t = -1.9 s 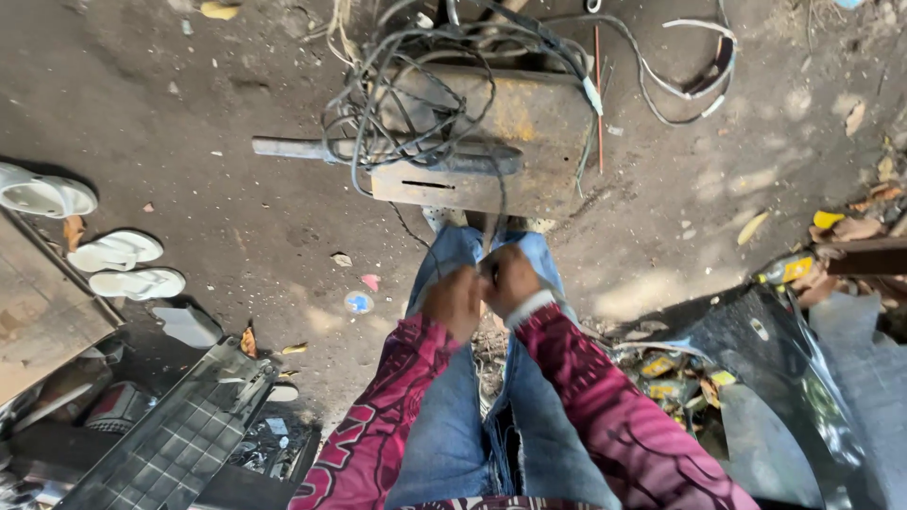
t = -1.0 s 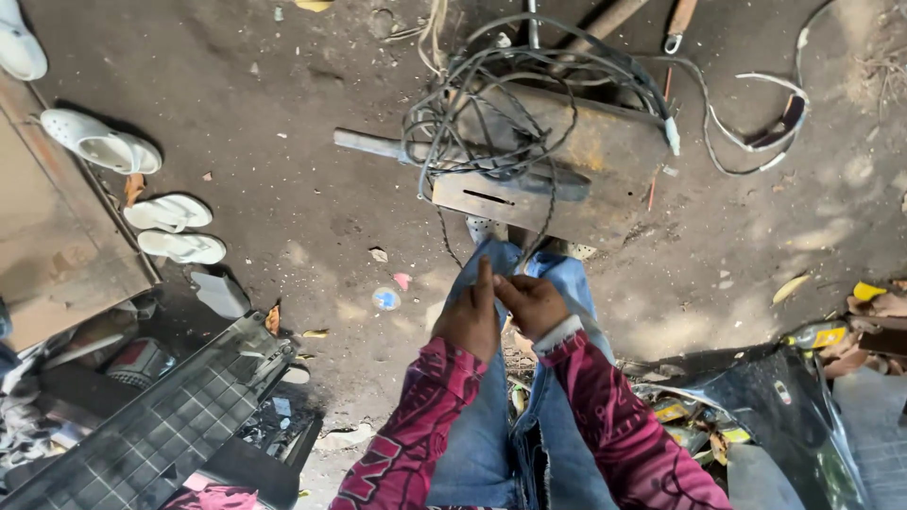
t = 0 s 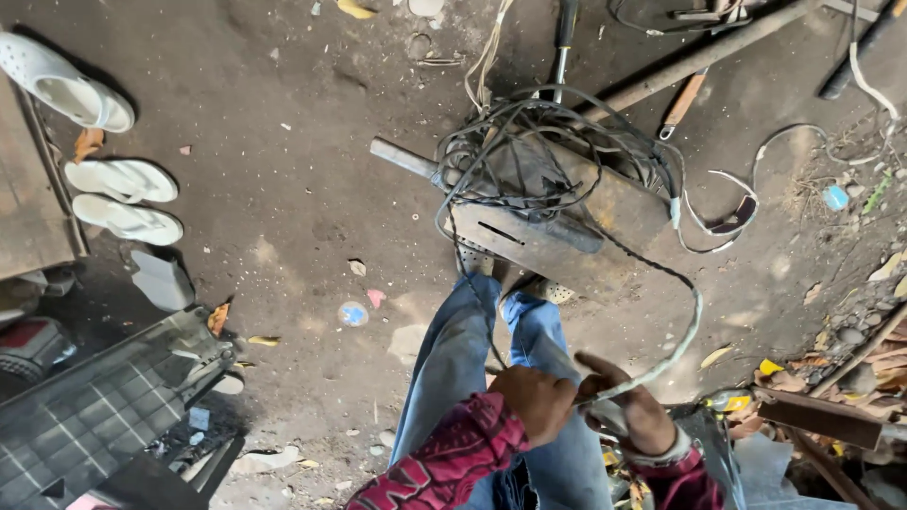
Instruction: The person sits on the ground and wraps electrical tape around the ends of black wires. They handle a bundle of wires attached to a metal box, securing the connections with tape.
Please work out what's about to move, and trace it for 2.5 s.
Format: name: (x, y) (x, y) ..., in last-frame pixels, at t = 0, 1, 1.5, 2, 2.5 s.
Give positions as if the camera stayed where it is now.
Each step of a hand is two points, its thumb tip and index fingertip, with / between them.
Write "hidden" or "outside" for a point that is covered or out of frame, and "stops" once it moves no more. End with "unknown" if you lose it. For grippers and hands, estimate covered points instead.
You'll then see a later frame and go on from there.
bundle of black wires: (546, 167) (521, 153) (504, 156) (540, 154) (528, 193)
left hand: (569, 405)/(555, 397) (441, 228)/(436, 220) (436, 220)/(429, 215) (487, 280)/(482, 275) (429, 333)/(445, 346)
right hand: (640, 389)/(590, 357) (725, 383)/(710, 364) unknown

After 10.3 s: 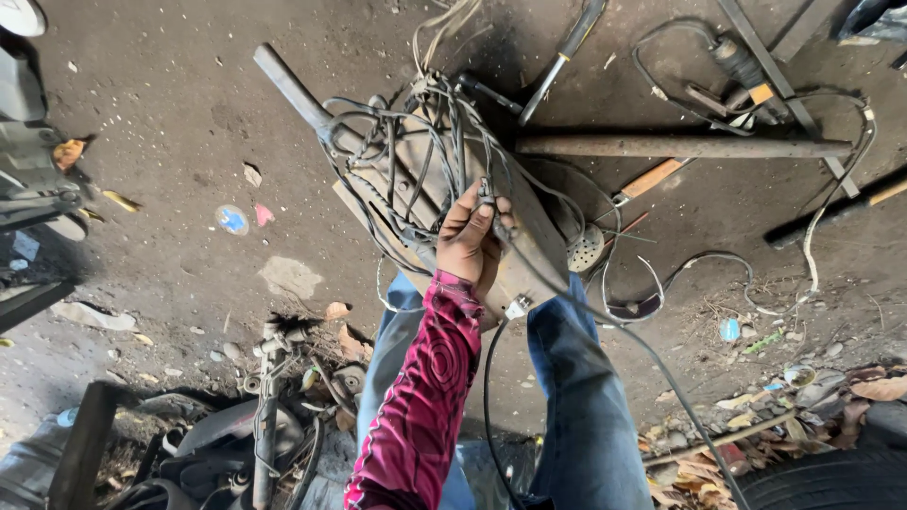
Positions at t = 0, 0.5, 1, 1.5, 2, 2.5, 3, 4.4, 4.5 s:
bundle of black wires: (442, 163) (461, 156) (491, 196) (471, 179) (458, 180) (446, 158) (448, 149) stops
roll of white electrical tape: hidden hidden hidden hidden hidden (592, 242) (571, 196) (524, 181) (521, 180)
left hand: (486, 209)/(485, 184) (420, 188)/(424, 173) (539, 314)/(532, 288) (504, 307)/(479, 264) (510, 291)/(504, 275) (542, 254)/(538, 184) (512, 196)/(521, 188) (503, 165)/(519, 165) (498, 168)/(513, 160)
right hand: (899, 437)/(869, 421) outside unknown

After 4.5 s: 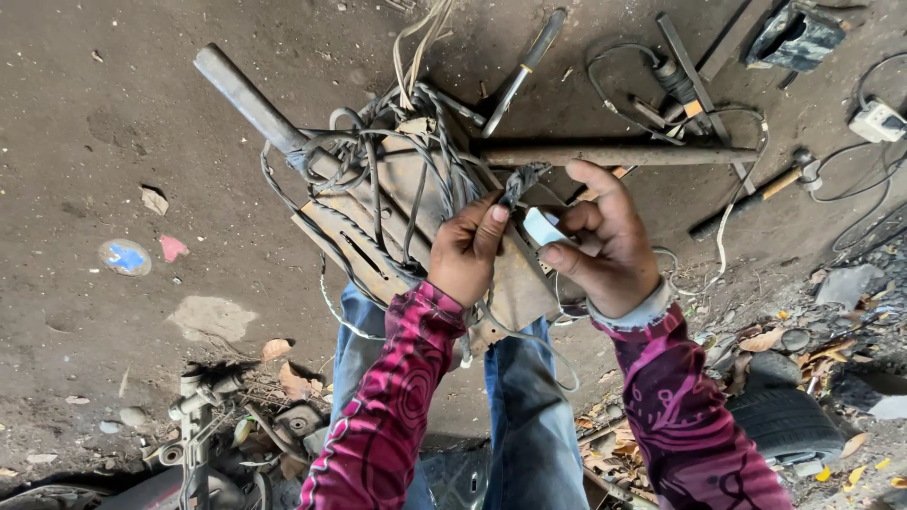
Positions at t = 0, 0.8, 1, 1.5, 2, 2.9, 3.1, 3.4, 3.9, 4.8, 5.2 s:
roll of white electrical tape: (544, 228) (534, 239) (518, 231) (512, 210) (549, 250) (520, 250) (543, 260) (517, 205) (510, 225) (513, 219) (569, 252)
left hand: (504, 211)/(510, 198) (514, 227)/(505, 227) (524, 258)/(514, 251) (540, 270)/(516, 264) (520, 234)/(510, 234) (505, 259)/(493, 256) (514, 254)/(502, 254) (512, 263)/(509, 253) (527, 276)/(498, 282) (554, 277)/(529, 264) (539, 245)/(520, 239)
right hand: (551, 252)/(577, 167) (544, 243)/(566, 200) (555, 246)/(544, 195) (504, 225)/(487, 193) (577, 254)/(559, 230) (582, 269)/(529, 231) (547, 271)/(543, 250) (543, 228)/(536, 187) (523, 221)/(514, 198) (513, 217)/(498, 186) (578, 246)/(574, 230)

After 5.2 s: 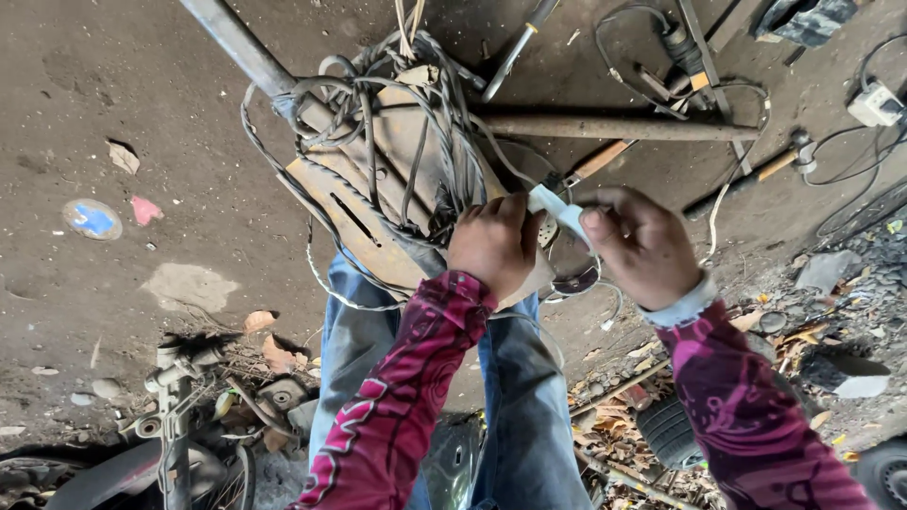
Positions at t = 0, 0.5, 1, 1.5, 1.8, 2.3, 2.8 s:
roll of white electrical tape: (575, 224) (532, 215) (505, 182) (512, 193) (515, 192) (544, 229) (500, 206)
left hand: (542, 216)/(521, 210) (523, 199)/(516, 230) (516, 220)/(522, 231) (531, 244)/(524, 247) (534, 243)/(523, 240) (521, 233)/(516, 242) (518, 246)/(516, 225)
right hand: (586, 217)/(580, 201) (542, 227)/(543, 208) (530, 213)/(524, 190) (551, 211)/(549, 181) (512, 216)/(529, 206) (566, 217)/(556, 214) (528, 232)/(527, 216)

